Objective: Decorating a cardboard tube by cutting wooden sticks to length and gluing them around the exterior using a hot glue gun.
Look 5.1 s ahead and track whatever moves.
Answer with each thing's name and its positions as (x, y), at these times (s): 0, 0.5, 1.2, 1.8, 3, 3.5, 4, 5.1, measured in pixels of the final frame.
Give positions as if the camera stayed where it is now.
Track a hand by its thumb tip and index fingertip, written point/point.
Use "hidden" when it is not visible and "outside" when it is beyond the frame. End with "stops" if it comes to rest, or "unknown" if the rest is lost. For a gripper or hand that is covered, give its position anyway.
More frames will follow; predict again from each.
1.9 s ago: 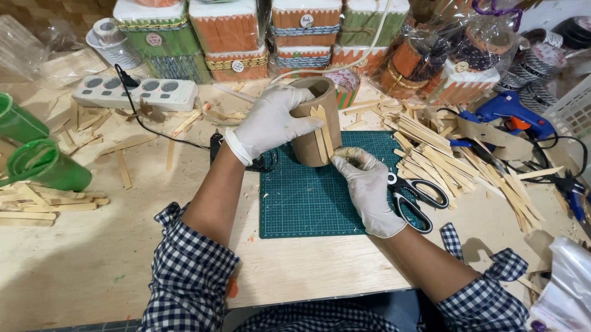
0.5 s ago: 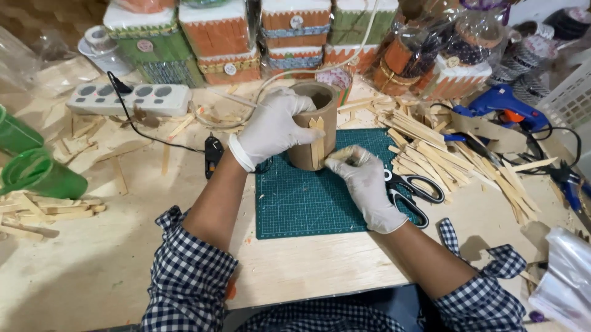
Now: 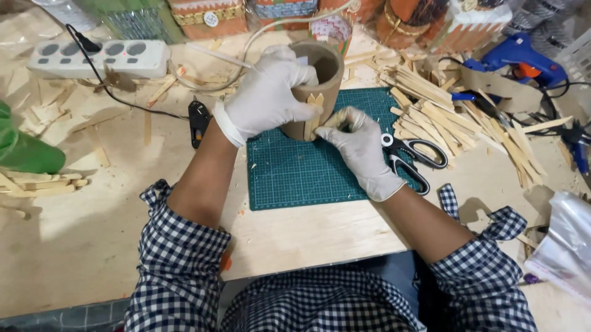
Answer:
brown cardboard tube: (312, 90) (312, 103) (309, 105) (307, 102) (307, 99) (310, 97) (311, 98) (317, 100)
left hand: (315, 110)/(302, 96) (312, 135)/(318, 101) (312, 132)/(312, 102) (312, 132)/(313, 108) (315, 131)/(312, 107) (311, 125)/(295, 112) (310, 135)/(310, 104) (314, 133)/(318, 98)
right hand: (315, 129)/(326, 127) (312, 140)/(322, 134) (311, 139)/(323, 136) (317, 126)/(330, 131) (314, 136)/(325, 132) (313, 134)/(329, 137) (312, 138)/(326, 134) (328, 150)/(340, 155)

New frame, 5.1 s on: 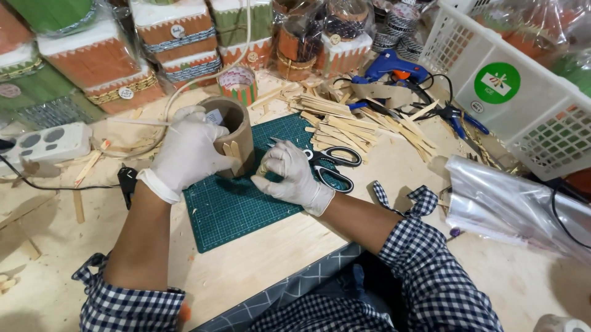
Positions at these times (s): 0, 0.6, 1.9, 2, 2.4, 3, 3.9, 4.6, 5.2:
brown cardboard tube: (228, 136) (207, 128) stops
black and white scissors: (319, 160) (319, 160) (315, 157) (315, 157) (323, 149) (321, 152) (312, 167) stops
flat wooden craft stick: hidden hidden (288, 173) (288, 173) (282, 153) (280, 146) (294, 168) stops
left hand: (236, 164)/(231, 135) (264, 150)/(272, 134) (290, 155)/(298, 164) (291, 156)/(299, 162) (284, 144)/(296, 147) (281, 137)/(288, 147) (294, 148)/(293, 159) (291, 147)/(291, 161) (292, 150)/(293, 166)
right hand: (249, 175)/(261, 176) (353, 130)/(356, 130) (330, 179)/(341, 152) (332, 180)/(341, 156) (335, 171)/(342, 154) (320, 178)/(307, 169) (308, 198)/(307, 194) (309, 195)/(308, 196) (303, 193)/(313, 199)

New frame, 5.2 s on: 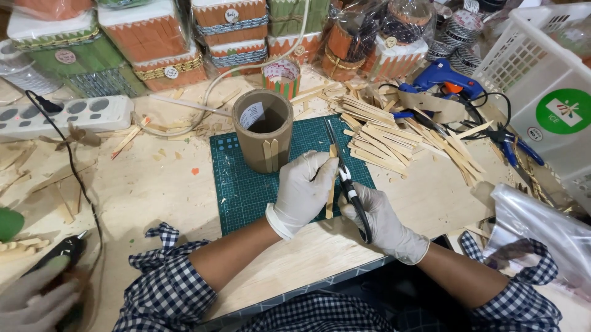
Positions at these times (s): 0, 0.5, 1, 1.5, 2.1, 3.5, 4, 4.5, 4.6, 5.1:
black and white scissors: (346, 181) (349, 182) (346, 179) (357, 171) (351, 182) stops
flat wooden craft stick: (331, 182) (333, 187) (333, 186) (322, 154) (334, 182) (332, 180) (334, 182) (333, 184) stops
left hand: (333, 159)/(331, 175) (337, 164)/(335, 179) (336, 162)/(337, 178) (323, 150)/(338, 163) (339, 162)/(335, 162) (341, 163)/(334, 153) (343, 163)/(336, 155) (343, 165)/(338, 157) (345, 166)/(339, 158) (343, 169)/(338, 162)
right hand: (336, 204)/(343, 211) (341, 208)/(340, 209) (327, 204)/(337, 214) (343, 192)/(343, 193) (340, 208)/(339, 204) (340, 208)/(342, 205) (339, 210)/(344, 208) (334, 206)/(343, 205) stops

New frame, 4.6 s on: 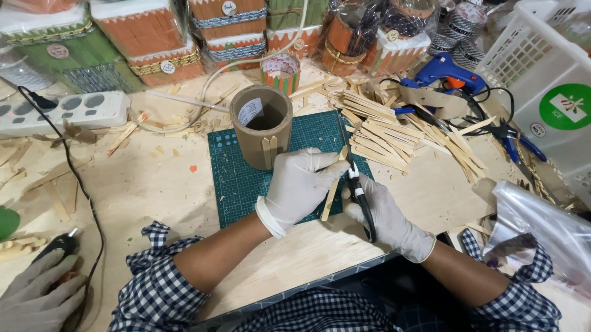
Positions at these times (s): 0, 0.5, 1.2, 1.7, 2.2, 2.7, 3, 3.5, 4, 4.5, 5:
black and white scissors: (356, 179) (355, 179) (355, 179) (353, 172) (356, 174) (356, 182) (355, 181) (356, 182) (356, 180) (355, 180) (382, 151)
flat wooden craft stick: (334, 184) (336, 184) (335, 186) (334, 181) (331, 155) (336, 180) (335, 179) (336, 180) (336, 181) (333, 183) (349, 184)
left hand: (348, 162)/(342, 153) (346, 165)/(340, 158) (346, 165)/(340, 158) (348, 161)/(343, 156) (329, 147)/(339, 158) (346, 160)/(340, 159) (347, 159)/(340, 154) (346, 162)/(339, 156) (346, 162)/(340, 157) (342, 162)/(338, 156) (348, 184)/(342, 188)
right hand: (334, 205)/(343, 200) (335, 201)/(343, 199) (336, 205)/(345, 198) (338, 193)/(346, 199) (341, 196)/(341, 199) (346, 212)/(340, 202) (346, 213)/(342, 206) (345, 212)/(346, 208) (344, 213)/(347, 205) (341, 205)/(352, 207) (350, 180)/(356, 170)

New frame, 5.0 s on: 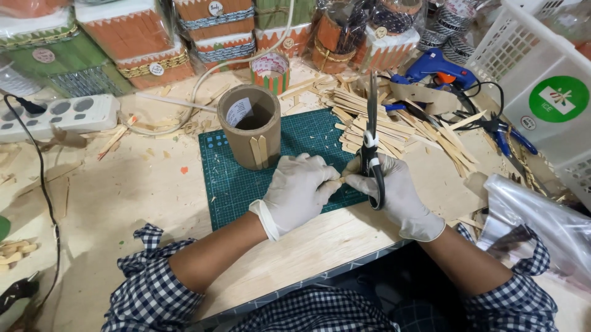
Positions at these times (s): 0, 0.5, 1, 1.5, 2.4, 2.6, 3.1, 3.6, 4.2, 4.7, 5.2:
black and white scissors: (371, 148) (417, 137) (359, 165) (394, 161) (381, 154) (363, 165) (345, 179) stops
flat wooden craft stick: (340, 181) (335, 151) (327, 173) (341, 188) (331, 188) (328, 181) (328, 179) (327, 179) (328, 179) (328, 182) (333, 188)
left hand: (338, 181)/(333, 185) (336, 170)/(331, 156) (324, 153)/(327, 170) (340, 192)/(334, 197) (335, 169)/(335, 173) (328, 160)/(327, 164) (325, 156)/(326, 162) (325, 157)/(325, 164) (325, 155)/(325, 165) (327, 156)/(326, 165) (332, 163)/(330, 174)
right hand: (340, 177)/(347, 167) (363, 153)/(378, 153) (339, 191)/(342, 183) (347, 175)/(363, 168) (348, 172)/(357, 169) (343, 186)/(346, 180) (330, 210)/(340, 205) (326, 212)/(338, 211) (326, 208)/(341, 212) stops

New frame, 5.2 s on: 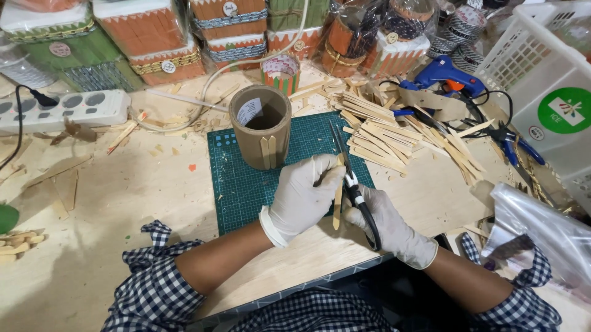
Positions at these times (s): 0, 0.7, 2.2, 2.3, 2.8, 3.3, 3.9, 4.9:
black and white scissors: (353, 185) (363, 168) (350, 186) (351, 188) (351, 186) (352, 188) (368, 175) (395, 157)
flat wooden craft stick: (339, 191) (330, 161) (335, 183) (335, 185) (334, 188) (337, 193) (342, 175) (337, 173)
left hand: (339, 166)/(336, 177) (328, 157)/(336, 170) (338, 164)/(339, 167) (339, 165)/(339, 167) (340, 167)/(338, 171) (342, 171)/(339, 175) (342, 159)/(341, 166) (344, 172)/(340, 161)
right hand: (334, 211)/(346, 214) (349, 192)/(340, 198) (336, 214)/(340, 215) (336, 215)/(341, 215) (336, 212)/(345, 213) (330, 206)/(342, 214) (335, 201)/(345, 190) (359, 176)/(359, 171)

